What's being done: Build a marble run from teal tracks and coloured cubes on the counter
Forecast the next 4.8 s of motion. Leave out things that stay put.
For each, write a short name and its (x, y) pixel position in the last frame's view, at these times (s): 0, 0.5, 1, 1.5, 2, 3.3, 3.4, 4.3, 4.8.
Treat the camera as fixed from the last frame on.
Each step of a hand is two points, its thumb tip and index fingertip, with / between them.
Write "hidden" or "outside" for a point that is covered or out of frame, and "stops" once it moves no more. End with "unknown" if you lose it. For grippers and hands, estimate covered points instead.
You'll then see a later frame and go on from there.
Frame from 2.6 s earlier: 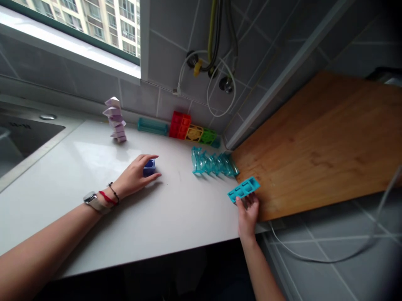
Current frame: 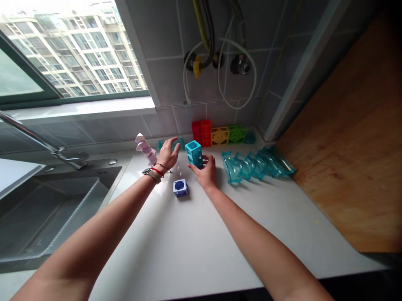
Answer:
teal three-cube column: (194, 155) (190, 150) (187, 141) (187, 139) stops
left hand: (179, 145)/(178, 138) (187, 152)/(186, 143) (187, 141)/(183, 135) (187, 136)/(185, 129) (186, 141)/(184, 125) (189, 143)/(183, 122) (187, 144)/(183, 122) (184, 145)/(182, 139) (177, 176)/(182, 176)
right hand: (188, 164)/(201, 158) (194, 166)/(201, 156) (195, 165)/(197, 159) (196, 164)/(196, 161) (195, 164)/(194, 161) (192, 165)/(190, 163) (192, 165)/(190, 163) (191, 165)/(189, 165) (191, 167)/(189, 167)

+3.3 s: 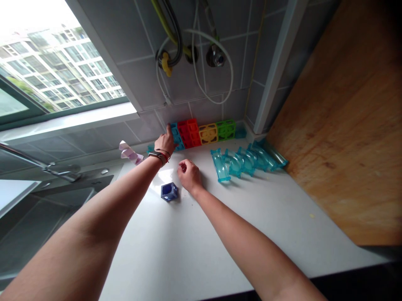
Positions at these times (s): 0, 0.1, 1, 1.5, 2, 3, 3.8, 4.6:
blue-violet cube: (169, 191) (169, 191) (169, 191) (169, 191) (169, 192) (182, 180) (176, 182) (182, 170)
left hand: (177, 145)/(169, 124) (176, 146)/(169, 124) (172, 148)/(170, 142) (163, 181)/(170, 180) (172, 195)/(173, 182) (179, 196)/(177, 181) (169, 186)/(172, 185) (177, 190)/(176, 183)
right hand: (181, 167)/(179, 166) (181, 167)/(179, 166) (180, 168)/(177, 168) (179, 169)/(178, 170) (175, 171)/(177, 174) (184, 174)/(183, 175) (176, 189)/(180, 171) (180, 175)/(180, 160)

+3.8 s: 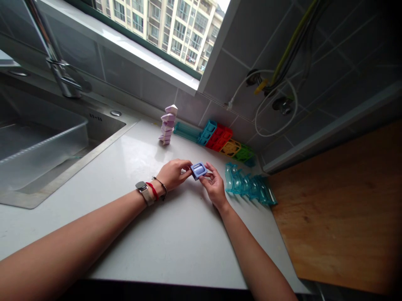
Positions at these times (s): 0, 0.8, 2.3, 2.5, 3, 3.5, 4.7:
blue-violet cube: (199, 171) (211, 164) (223, 124) stops
left hand: (193, 171)/(193, 171) (196, 178)/(196, 171) (194, 181)/(193, 180) (194, 180)/(193, 180) (194, 180)/(193, 180) (194, 180)/(194, 180) (194, 177)/(192, 178)
right hand: (200, 177)/(206, 163) (210, 167)/(212, 155) (223, 127)/(224, 129) (224, 128)/(225, 133) (224, 128)/(225, 132) (229, 131)/(230, 128) (262, 240)/(262, 237)

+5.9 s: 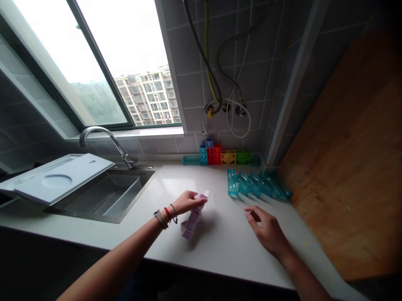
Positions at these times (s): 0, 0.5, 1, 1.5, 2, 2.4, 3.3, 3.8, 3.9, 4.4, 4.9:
lilac snake twist puzzle: (194, 217) (204, 211) (205, 219) (209, 212) (208, 212) (208, 214) (209, 206) (208, 208) (208, 208) (207, 210) (210, 211)
left hand: (208, 200)/(199, 206) (215, 190)/(217, 203) (220, 204)/(221, 202) (222, 207)/(220, 196) (220, 202)/(223, 193) (220, 201)/(221, 189) (212, 187)/(219, 188) (215, 190)/(221, 194) (214, 190)/(221, 195) stops
right hand: (248, 213)/(244, 211) (219, 192)/(221, 195) (220, 196)/(226, 205) (223, 189)/(228, 203) (221, 191)/(226, 202) (220, 195)/(225, 203) (225, 188)/(223, 195) (223, 189)/(223, 196) (222, 191)/(222, 197) (218, 199)/(221, 198) (218, 199)/(222, 196)

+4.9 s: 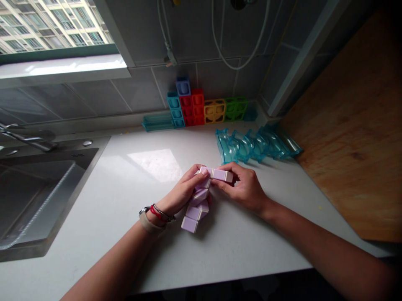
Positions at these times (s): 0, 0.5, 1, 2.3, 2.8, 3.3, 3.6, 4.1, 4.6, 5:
lilac snake twist puzzle: (200, 196) (199, 192) (202, 198) (197, 217) (203, 199) (207, 188) (206, 200) (200, 217) (204, 198) (207, 187)
left hand: (209, 170)/(210, 176) (211, 175)/(217, 168) (215, 184)/(223, 187) (218, 206)/(228, 212) (217, 187)/(221, 176) (210, 177)/(217, 167) (210, 190)/(225, 187) (201, 206)/(223, 218) (204, 185)/(221, 183) (206, 183)/(221, 175)
right hand: (213, 183)/(217, 175) (217, 180)/(212, 166) (224, 181)/(220, 166) (223, 184)/(214, 186) (215, 184)/(216, 175) (224, 171)/(222, 161) (232, 166)/(220, 156) (232, 188)/(208, 171) (227, 181)/(215, 166) (220, 175)/(226, 164)

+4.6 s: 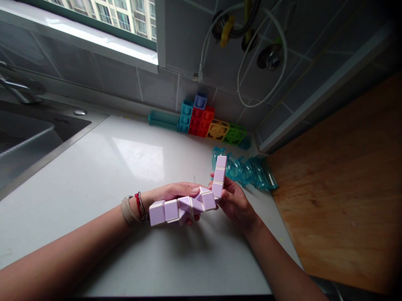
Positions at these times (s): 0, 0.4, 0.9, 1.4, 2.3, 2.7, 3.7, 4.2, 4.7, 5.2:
lilac snake twist puzzle: (193, 204) (198, 194) (200, 191) (199, 195) (195, 194) (200, 194) (200, 194) (199, 202) (190, 224) (187, 238)
left hand: (198, 192)/(211, 195) (201, 191)/(213, 188) (205, 205)/(206, 197) (194, 185)/(207, 199) (193, 181)/(211, 207) (206, 186)/(208, 197) (205, 183)/(209, 189) (207, 202)/(207, 204) (193, 224)/(215, 245) (188, 247)/(194, 285)
right hand: (220, 193)/(211, 177) (214, 187)/(220, 179) (212, 186)/(213, 182) (219, 191)/(215, 183) (220, 197)/(226, 185) (212, 187)/(211, 180) (208, 191)/(209, 181) (209, 197)/(205, 189) (221, 211)/(206, 203) (217, 224)/(205, 202)

